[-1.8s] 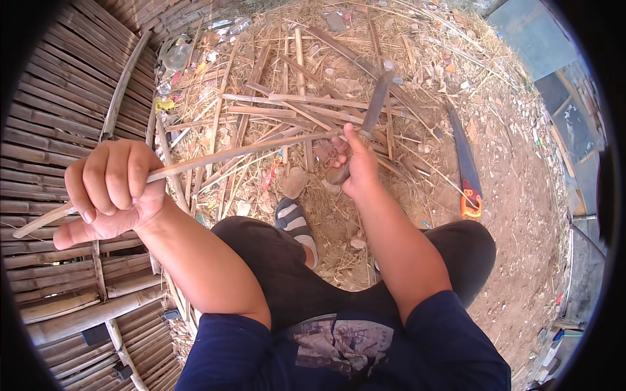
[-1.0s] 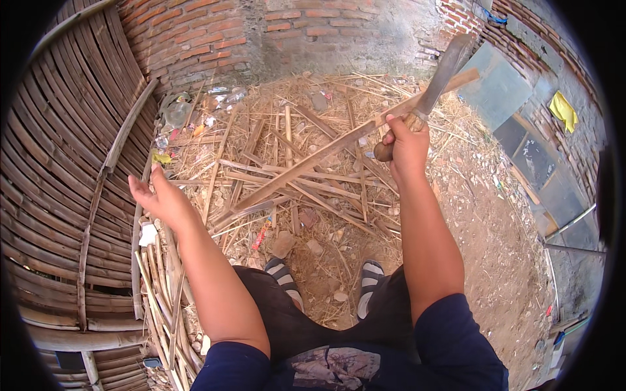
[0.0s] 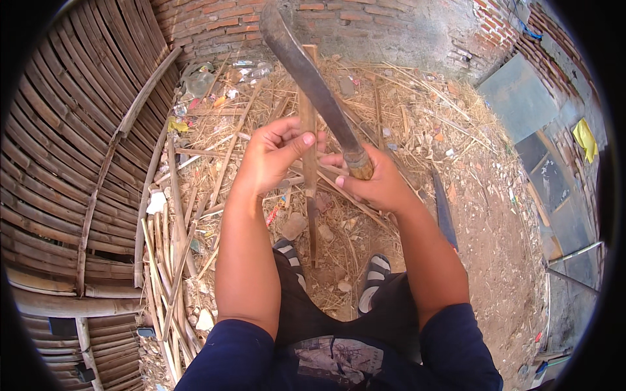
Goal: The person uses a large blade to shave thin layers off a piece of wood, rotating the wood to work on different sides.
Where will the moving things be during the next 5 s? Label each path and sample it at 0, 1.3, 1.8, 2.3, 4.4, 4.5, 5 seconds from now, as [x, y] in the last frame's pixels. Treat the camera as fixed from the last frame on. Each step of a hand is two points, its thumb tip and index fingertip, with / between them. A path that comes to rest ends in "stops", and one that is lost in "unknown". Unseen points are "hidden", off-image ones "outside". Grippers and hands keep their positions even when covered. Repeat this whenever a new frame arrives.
flat bamboo strip: [310, 166] [320, 173] [337, 176] [325, 157] [294, 177] stops
machete with wooden handle: [321, 98] [435, 152] [442, 155] [364, 170] [313, 192] [325, 171] [312, 189]
left hand: [312, 137]/[316, 125] [229, 146]/[277, 125] [271, 142]/[303, 132] [261, 131]/[290, 107] [175, 155]/[226, 132] [197, 147]/[232, 133] [219, 106]/[232, 145]
right hand: [341, 181]/[338, 147] [416, 192]/[415, 185] [426, 195]/[425, 188] [366, 227]/[370, 221] [329, 242]/[338, 228] [336, 236]/[348, 219] [330, 241]/[339, 223]

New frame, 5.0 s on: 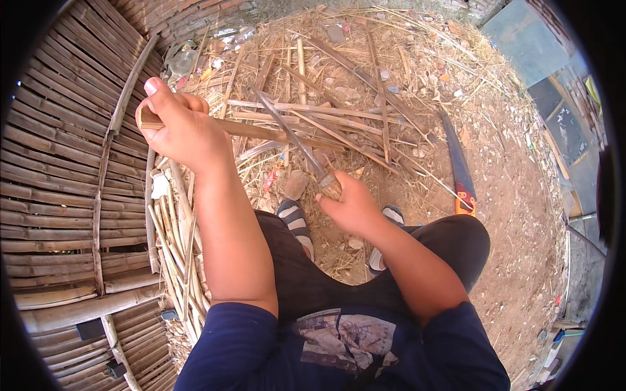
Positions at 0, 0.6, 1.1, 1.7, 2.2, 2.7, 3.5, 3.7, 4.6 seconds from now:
flat bamboo strip: [243, 130] [242, 129] [248, 128] [249, 129] [248, 128] [269, 128] [253, 127] [265, 128] [285, 119]
machete with wooden handle: [295, 142] [295, 139] [290, 140] [291, 141] [287, 143] [288, 142] [298, 138] [362, 91] [327, 148]
left hand: [144, 82]/[172, 114] [146, 83]/[171, 111] [175, 64]/[164, 105] [180, 64]/[166, 105] [177, 68]/[163, 103] [206, 54]/[175, 88] [176, 68]/[164, 101] [150, 58]/[173, 113] [132, 152]/[208, 83]
right hand: [322, 197]/[332, 176] [319, 195]/[331, 176] [317, 198]/[326, 180] [317, 200]/[326, 182] [314, 202]/[323, 184] [318, 200]/[328, 178] [321, 189]/[330, 171] [362, 153]/[368, 143] [336, 201]/[354, 188]

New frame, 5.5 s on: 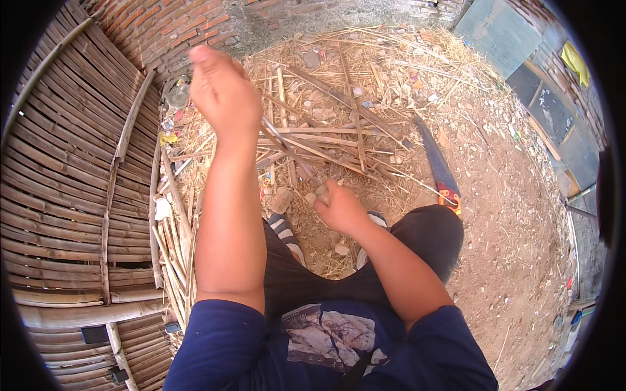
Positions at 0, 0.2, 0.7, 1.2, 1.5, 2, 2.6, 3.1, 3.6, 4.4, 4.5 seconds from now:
flat bamboo strip: [266, 133] [250, 121] [249, 123] [246, 123] [238, 128] [237, 128] [232, 133] [216, 150] [214, 152] [211, 152] [207, 150]
machete with wooden handle: [295, 158] [294, 146] [312, 161] [293, 145] [292, 133] [282, 151] [285, 155] [245, 169] [247, 164] [247, 159] [220, 156]
left hand: [178, 54]/[222, 76] [168, 55]/[215, 73] [157, 64]/[203, 77] [153, 68]/[195, 82] [136, 84]/[174, 89] [127, 90]/[169, 95] [120, 105]/[155, 111] [107, 143]/[134, 135] [107, 151]/[133, 139] stops
right hand: [313, 194]/[326, 183] [315, 193]/[327, 181] [320, 198]/[329, 187] [298, 191]/[311, 176] [303, 185]/[314, 173] [293, 201]/[303, 187] [291, 199]/[301, 190] [275, 209]/[280, 195] [273, 205]/[278, 191] [269, 203]/[275, 187] [258, 201]/[263, 183]

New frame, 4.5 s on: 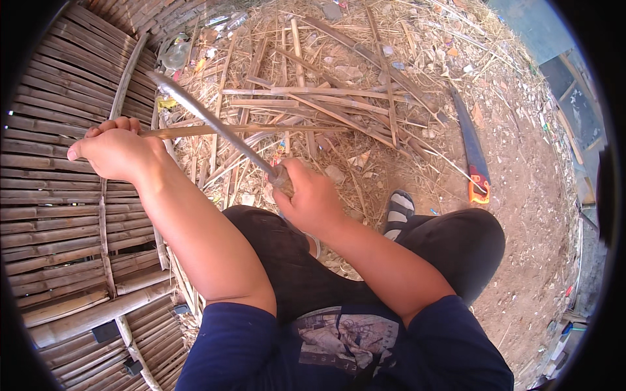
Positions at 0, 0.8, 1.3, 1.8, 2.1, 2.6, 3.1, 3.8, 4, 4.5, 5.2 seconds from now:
flat bamboo strip: [207, 130] [220, 135] [209, 127] [218, 129] [223, 131] [225, 135] [223, 129] [221, 132] [221, 131] [228, 138] [223, 135]
machete with wooden handle: [227, 133] [298, 140] [245, 145] [247, 137] [310, 140] [302, 147] [236, 150] [298, 144] [320, 142] [326, 150] [329, 144]
left hand: [71, 159]/[101, 131] [72, 164]/[103, 134] [70, 159]/[100, 127] [70, 161]/[99, 129] [76, 164]/[102, 135] [76, 162]/[103, 132] [74, 162]/[101, 132] [76, 160]/[103, 132] [77, 163]/[103, 134] [80, 166]/[106, 138] [85, 168]/[112, 139]
right hand: [279, 191]/[286, 168] [311, 191]/[320, 177] [293, 189]/[300, 171] [293, 185]/[298, 166] [325, 188]/[333, 176] [316, 191]/[324, 179] [287, 189]/[293, 172] [319, 191]/[327, 179] [329, 189]/[338, 181] [327, 190]/[335, 179] [336, 187]/[344, 179]

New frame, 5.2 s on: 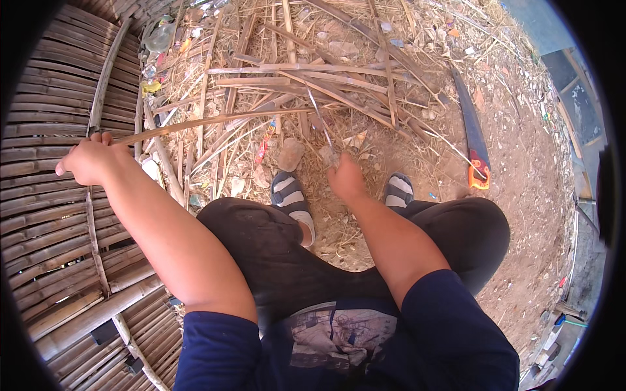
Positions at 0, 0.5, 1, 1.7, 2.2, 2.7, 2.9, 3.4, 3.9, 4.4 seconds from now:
flat bamboo strip: [205, 121] [209, 126] [200, 122] [205, 128] [201, 122] [205, 117] [204, 112] [190, 115] [188, 118] [198, 114]
machete with wooden handle: [323, 125] [330, 135] [265, 132] [339, 142] [262, 140] [308, 149] [304, 160] [358, 128] [361, 107] [278, 112]
left hand: [61, 174]/[86, 138] [63, 172]/[89, 136] [60, 170]/[86, 135] [60, 174]/[87, 140] [56, 173]/[80, 140] [50, 167]/[75, 132] [36, 162]/[69, 124] [19, 158]/[53, 139] [21, 166]/[49, 158] [18, 167]/[50, 153]
right hand: [330, 172]/[339, 163] [328, 177]/[336, 167] [312, 176]/[319, 162] [335, 178]/[343, 170] [309, 177]/[316, 161] [327, 189]/[335, 182] [326, 192]/[331, 184] [395, 159]/[401, 152] [413, 154]/[420, 132] [322, 168]/[333, 149]

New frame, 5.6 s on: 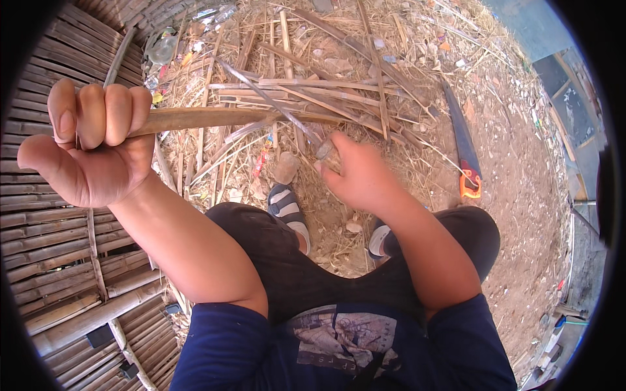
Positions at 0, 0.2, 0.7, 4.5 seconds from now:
machete with wooden handle: [282, 109] [295, 112] [305, 119] [282, 130]
right hand: [326, 170]/[334, 144] [333, 170]/[340, 144] [332, 170]/[340, 151] [319, 172]/[325, 156]

